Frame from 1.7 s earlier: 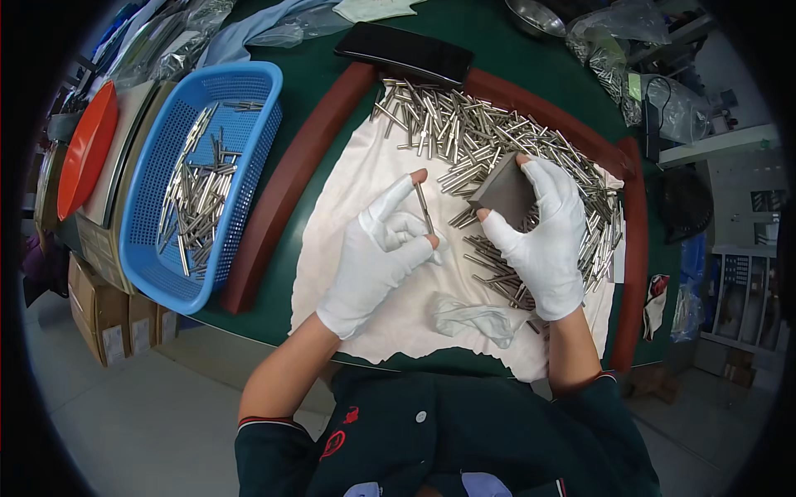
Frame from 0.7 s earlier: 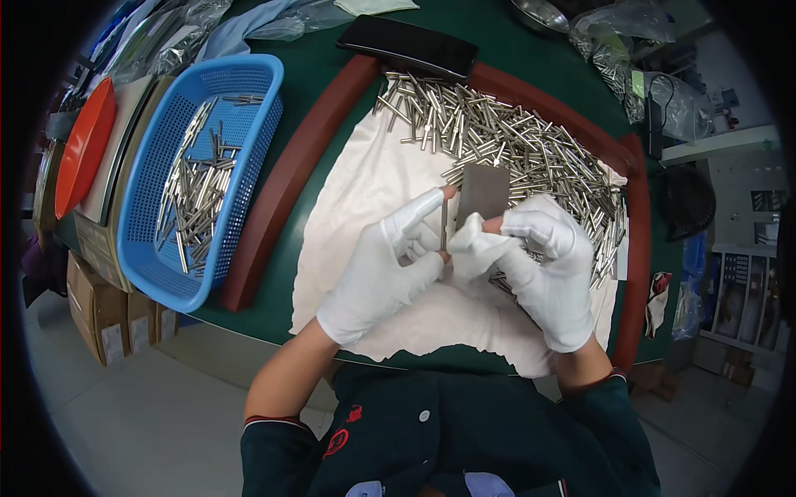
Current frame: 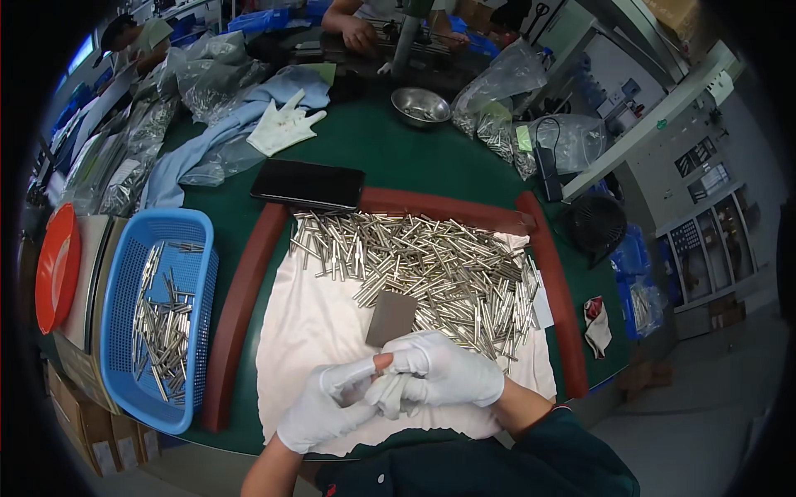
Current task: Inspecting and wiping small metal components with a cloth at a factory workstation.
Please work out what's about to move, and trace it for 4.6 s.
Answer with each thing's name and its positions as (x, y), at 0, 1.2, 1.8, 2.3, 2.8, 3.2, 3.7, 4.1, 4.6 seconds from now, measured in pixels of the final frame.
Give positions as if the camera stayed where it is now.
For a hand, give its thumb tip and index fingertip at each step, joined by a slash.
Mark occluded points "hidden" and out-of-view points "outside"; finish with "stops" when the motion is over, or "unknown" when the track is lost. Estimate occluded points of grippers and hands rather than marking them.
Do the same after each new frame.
gray sanding block: (392, 319) (392, 319) (392, 319) (392, 319) (392, 319) (388, 319) (428, 342) (489, 256) (494, 252)
small white wiping cloth: (388, 393) (404, 368) (391, 361) (416, 401) (397, 405) (404, 390) stops
small metal rod: hidden (371, 354) (380, 368) (389, 382) (156, 362) hidden hidden hidden hidden
left hand: (367, 402)/(383, 354) (371, 387)/(370, 318) (371, 385)/(380, 327) (377, 424)/(402, 356) (152, 378)/(146, 332) (144, 367)/(132, 329) (366, 346)/(353, 342) (377, 356)/(376, 345) (396, 297)/(399, 289)
right hand: (384, 390)/(369, 378) (396, 355)/(387, 352) (381, 358)/(379, 364) (397, 393)/(407, 388) (437, 409)/(414, 396) (400, 343)/(402, 282) (441, 370)/(423, 293) (473, 281)/(520, 226) (477, 274)/(524, 227)

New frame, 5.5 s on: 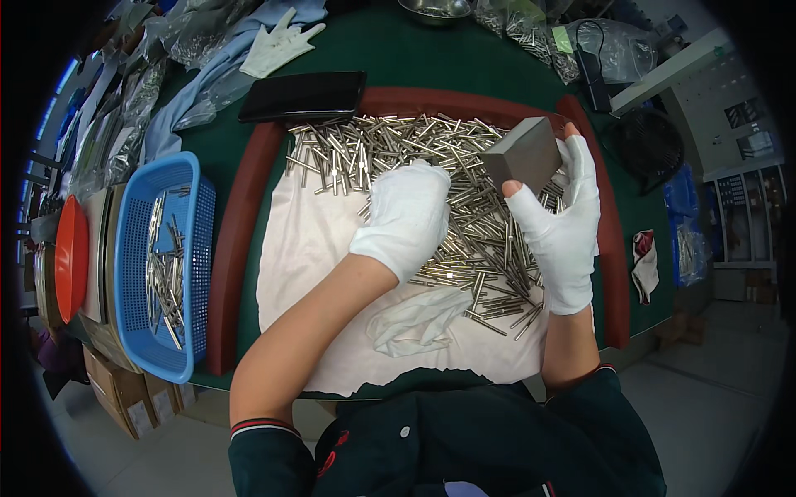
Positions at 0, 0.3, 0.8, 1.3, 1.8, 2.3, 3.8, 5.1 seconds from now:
gray sanding block: (521, 157) (523, 154) (488, 173) (421, 222) (418, 231) (413, 235) stops
small metal rod: hidden hidden (412, 205) (382, 225) (372, 222) hidden hidden hidden
left hand: (431, 202)/(430, 196) (422, 196)/(428, 180) (401, 228)/(409, 200) (383, 253)/(375, 193) (376, 254)/(361, 189) (395, 280)/(384, 203) (370, 267)/(383, 207) (378, 263)/(370, 208)
right hand: (501, 185)/(560, 127) (499, 183)/(560, 125) (469, 208)/(531, 136) (417, 271)/(444, 180) (416, 277)/(440, 185) (413, 278)/(431, 194) (413, 281)/(429, 201) (408, 268)/(428, 205)

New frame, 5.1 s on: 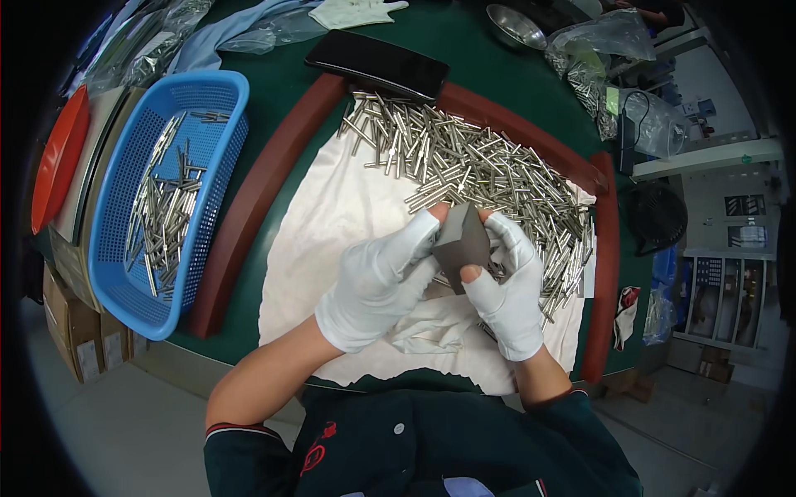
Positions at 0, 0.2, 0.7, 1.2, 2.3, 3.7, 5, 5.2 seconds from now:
gray sanding block: (461, 246) (462, 248) (462, 244) (459, 249) (438, 259) (434, 259) (442, 248) (440, 246)
small metal rod: hidden hidden (434, 231) hidden hidden (406, 248) stops
left hand: (419, 259)/(444, 205) (416, 258)/(447, 207) (427, 269)/(433, 199) (419, 264)/(438, 203) (386, 280)/(420, 225) (403, 281)/(410, 215) stops
right hand: (447, 271)/(473, 216) (448, 273)/(473, 219) (450, 265)/(474, 220) (443, 280)/(475, 218) (428, 292)/(449, 226) (424, 288)/(447, 226) (432, 272)/(462, 218) (437, 271)/(459, 221)

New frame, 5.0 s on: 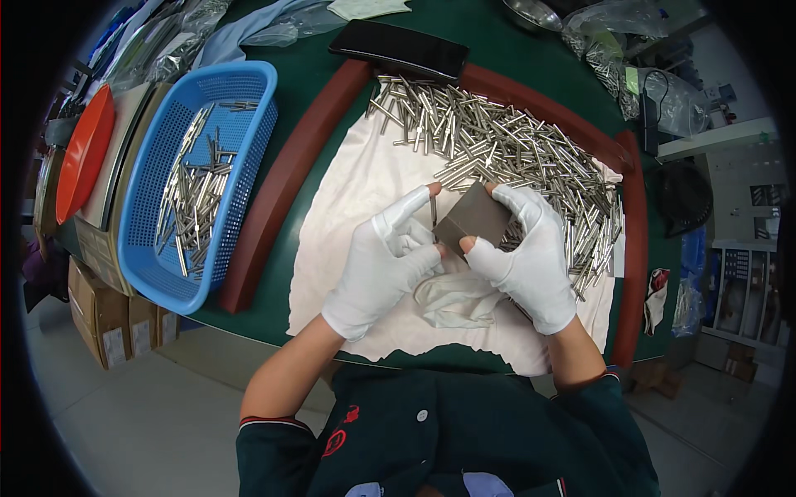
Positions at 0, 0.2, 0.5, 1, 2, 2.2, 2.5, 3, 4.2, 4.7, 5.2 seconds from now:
gray sanding block: (473, 220) (471, 219) (467, 223) (476, 211) (476, 288) (482, 295) (495, 273) (483, 228) (467, 223) (465, 233) (466, 229)
small metal rod: (434, 219) (436, 221) (437, 221) (434, 220) (444, 214) (424, 208) (415, 197) (419, 202) hidden hidden hidden
left hand: (433, 252)/(430, 185) (430, 252)/(434, 188) (432, 253)/(432, 190) (438, 256)/(425, 185) (419, 226)/(419, 205) (400, 209)/(397, 193) (416, 221)/(398, 166) (423, 233)/(410, 172) (416, 248)/(439, 189) stops
right hand: (463, 242)/(491, 191) (468, 243)/(489, 195) (462, 250)/(482, 195) (463, 235)/(493, 186) (482, 320)/(463, 199) (533, 296)/(449, 218) (558, 246)/(440, 225) (474, 270)/(519, 160) (449, 260)/(500, 169) (452, 264)/(495, 182) (452, 263)/(486, 186)

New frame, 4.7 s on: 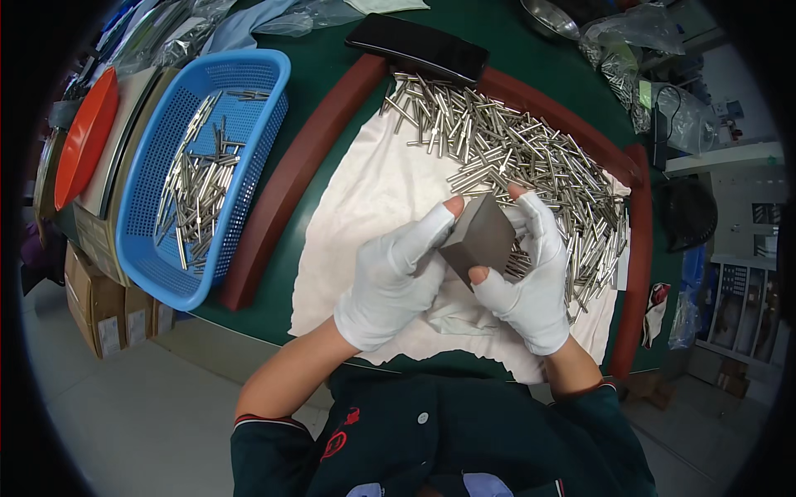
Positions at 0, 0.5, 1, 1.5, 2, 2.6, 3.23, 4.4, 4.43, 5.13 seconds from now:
gray sanding block: (478, 240) (479, 236) (490, 227) (487, 226) (483, 240) (504, 225) (491, 230) stops
left hand: (427, 256)/(457, 199) (427, 255)/(459, 199) (442, 259)/(439, 189) (431, 261)/(453, 195) (441, 265)/(461, 198) (442, 266)/(450, 194) (443, 262)/(449, 194) (436, 263)/(454, 196) (437, 262)/(451, 193) (444, 257)/(440, 188)
right hand: (462, 271)/(510, 190) (462, 270)/(501, 193) (478, 251)/(515, 188) (472, 255)/(505, 191) (475, 261)/(503, 199) (494, 244)/(525, 188) (479, 253)/(510, 199) (475, 260)/(505, 202) (477, 256)/(509, 199) (478, 247)/(512, 196)

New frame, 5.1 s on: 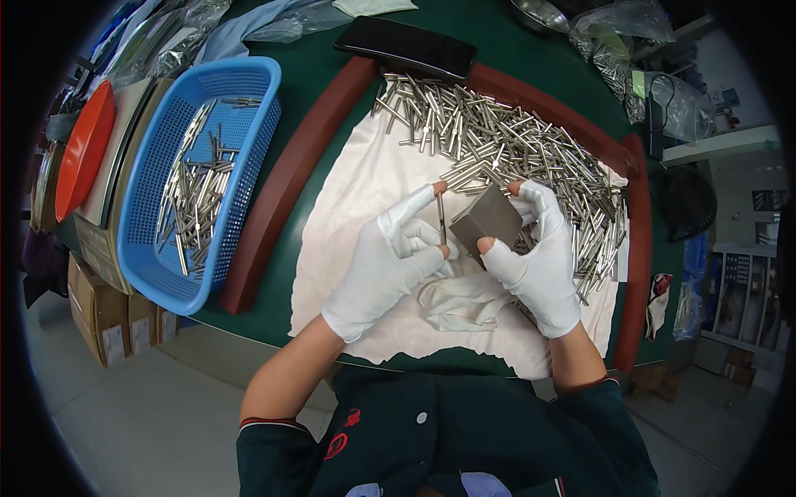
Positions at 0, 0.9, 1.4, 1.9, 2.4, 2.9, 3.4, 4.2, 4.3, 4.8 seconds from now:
gray sanding block: (486, 222) (481, 225) (498, 218) (520, 207) stops
small white wiping cloth: (463, 303) (463, 303) (463, 303) (463, 303) (445, 322) (478, 282) (508, 294) (467, 267) (478, 272) (497, 286)
small metal rod: (442, 220) (445, 226) (434, 214) (434, 209) (443, 218) (452, 246) (461, 277) (460, 238) hidden hidden
left hand: (439, 256)/(433, 187) (434, 255)/(443, 196) (436, 249)/(426, 182) (436, 241)/(424, 174) (445, 254)/(437, 185) (465, 282)/(481, 226) (450, 295)/(469, 230) (456, 273)/(462, 204) (455, 278)/(476, 217) (440, 292)/(482, 258)
right hand: (473, 245)/(505, 192) (461, 259)/(499, 201) (489, 248)/(514, 187) (517, 236)/(536, 175) (476, 326)/(472, 292) (466, 271)/(483, 256) (475, 278)/(475, 278) (461, 275)/(468, 255) (463, 277)/(469, 253) (467, 291)/(462, 286)

